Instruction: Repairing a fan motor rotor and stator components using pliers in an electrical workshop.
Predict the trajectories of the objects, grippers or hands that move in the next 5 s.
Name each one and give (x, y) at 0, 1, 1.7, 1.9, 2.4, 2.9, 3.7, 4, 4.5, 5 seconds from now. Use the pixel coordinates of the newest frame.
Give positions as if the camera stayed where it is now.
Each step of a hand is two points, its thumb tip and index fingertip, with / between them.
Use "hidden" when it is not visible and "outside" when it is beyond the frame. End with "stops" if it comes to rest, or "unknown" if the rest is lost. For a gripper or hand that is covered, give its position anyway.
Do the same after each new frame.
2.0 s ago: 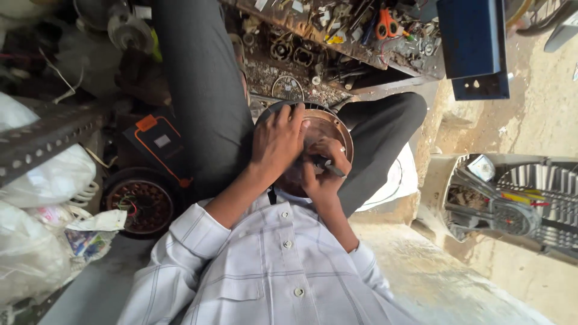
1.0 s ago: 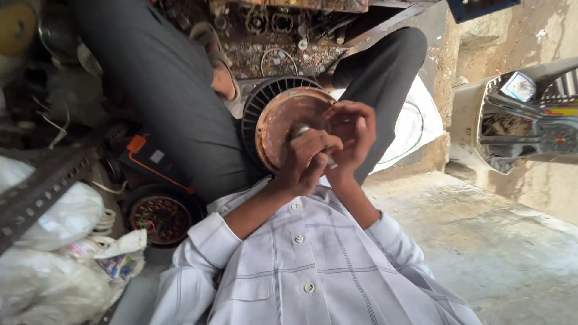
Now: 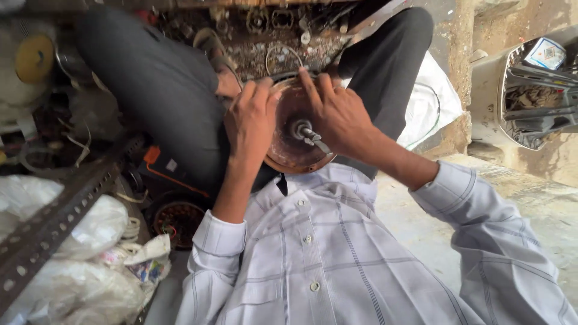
rusty round motor cover with shaft: (302, 127) (301, 123) (293, 119) (292, 109) (291, 106) (311, 109) (290, 94) (286, 116) (291, 103) (278, 103)
left hand: (280, 96)/(271, 83) (282, 95)/(270, 80) (270, 100)/(256, 79) (267, 96)/(256, 73) (256, 106)/(252, 92) (277, 118)/(270, 100) (265, 88)/(251, 62) (265, 84)/(259, 61) (250, 83)/(244, 72) (244, 81)/(247, 68)
right hand: (319, 124)/(308, 69) (330, 142)/(311, 67) (306, 143)/(308, 118) (303, 129)/(303, 114) (342, 110)/(355, 88) (345, 99)/(343, 96) (335, 109)/(348, 84) (328, 19)/outside outside unknown

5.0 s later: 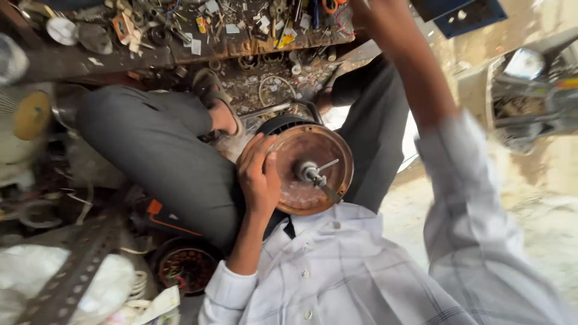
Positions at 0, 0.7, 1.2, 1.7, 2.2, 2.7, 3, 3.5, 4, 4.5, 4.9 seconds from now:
steel pliers: hidden (403, 169) (392, 170) (417, 173) (408, 171) (382, 178) (414, 182) (420, 198) (399, 202) (357, 230) (370, 219)
left hand: (272, 150)/(273, 136) (285, 137)/(278, 132) (286, 147)/(281, 145) (285, 150)/(280, 148) (285, 152)/(281, 151) (285, 156)/(281, 155) (284, 177)/(280, 174) (276, 169)/(274, 165) (282, 187)/(280, 183) (284, 189)/(282, 188) (281, 190)/(278, 190)

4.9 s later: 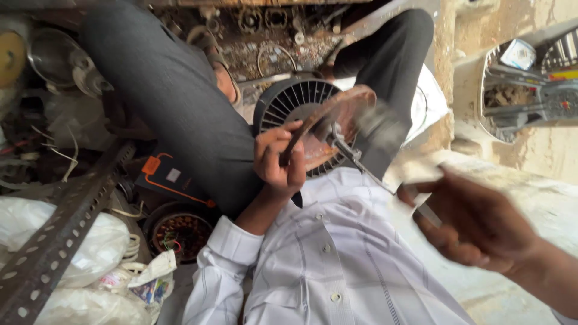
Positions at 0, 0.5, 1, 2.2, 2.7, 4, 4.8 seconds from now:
steel pliers: (393, 162) (379, 175) (459, 140) hidden (384, 177) (394, 176) (526, 25)
left hand: (295, 144)/(291, 146) (293, 144)/(289, 146) (291, 141)/(288, 146) (291, 142)/(287, 144) (287, 141)/(285, 146) (288, 139)/(284, 142) (289, 127)/(282, 126)
right hand: (431, 175)/(404, 210) (436, 178)/(418, 200) (441, 200)/(420, 206) (437, 199)/(427, 209) (399, 236)/(400, 252) (407, 237)/(405, 253) (487, 112)/(482, 138)

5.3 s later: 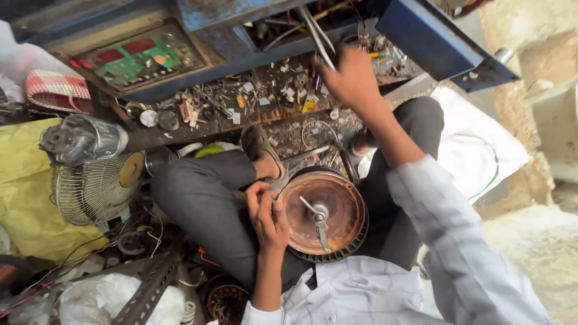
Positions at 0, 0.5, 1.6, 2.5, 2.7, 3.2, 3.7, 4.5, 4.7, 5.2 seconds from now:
rusty round motor cover with shaft: (319, 212) (309, 212) (300, 229) (295, 237) (288, 237) (282, 235) (280, 246) (289, 227) (287, 229) (276, 207)
left hand: (275, 201)/(275, 197) (302, 217)/(307, 179) (352, 287)/(327, 262) (277, 203)/(272, 199) (283, 198)/(274, 196) (296, 192)/(278, 186) (300, 203)/(283, 190) (257, 239)/(257, 222) (250, 274)/(261, 228) (257, 255)/(255, 213)

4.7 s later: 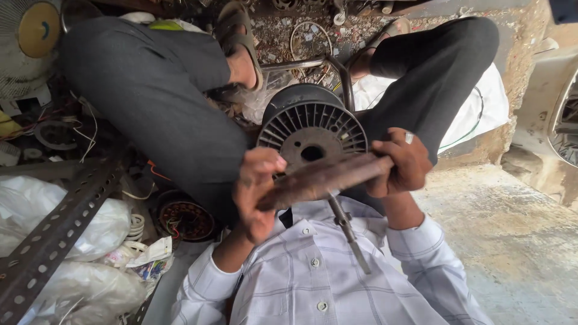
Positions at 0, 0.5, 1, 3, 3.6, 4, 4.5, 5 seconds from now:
rusty round motor cover with shaft: (325, 181) (321, 155) (325, 154) hidden hidden (322, 138) stops
metal ring: hidden hidden hidden hidden hidden hidden (375, 224) (335, 160)
left hand: (251, 219)/(266, 158) (261, 195)/(261, 137) (280, 149)/(285, 139) unknown
right hand: (377, 157)/(381, 136) (371, 133)/(373, 122) (364, 137)/(367, 128) unknown

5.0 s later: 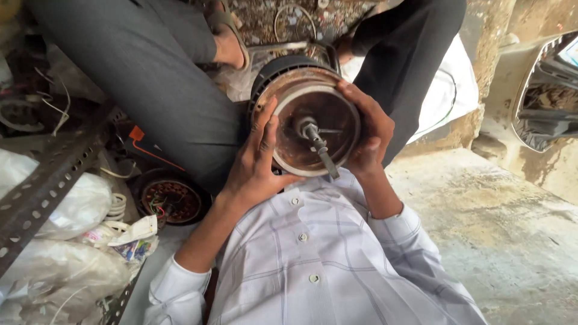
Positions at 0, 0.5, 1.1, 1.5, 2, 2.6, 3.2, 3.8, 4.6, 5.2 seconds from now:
rusty round motor cover with shaft: (306, 119) (306, 119) (306, 119) (306, 119) (306, 119) (309, 118) (326, 123) (333, 119) (323, 117) (332, 116)
metal ring: (316, 130) (305, 117) (303, 116) (302, 113) (304, 111) (304, 113) (312, 115) (313, 111) (302, 108) (314, 106)
left hand: (306, 182)/(272, 117) (292, 175)/(254, 109) (272, 123)/(258, 110) (270, 123)/(259, 106) (273, 122)/(262, 104) (273, 122)/(263, 108) (278, 128)/(258, 102) (278, 122)/(263, 101) (271, 115)/(260, 103) (280, 123)/(262, 97)
right hand: (377, 146)/(347, 92) (386, 104)/(385, 87) (338, 106)/(336, 82) (338, 104)/(334, 83) (340, 101)/(336, 81) (336, 97)/(338, 86) (361, 123)/(367, 103) (364, 114)/(366, 99) (354, 96)/(360, 73) (367, 111)/(375, 91)

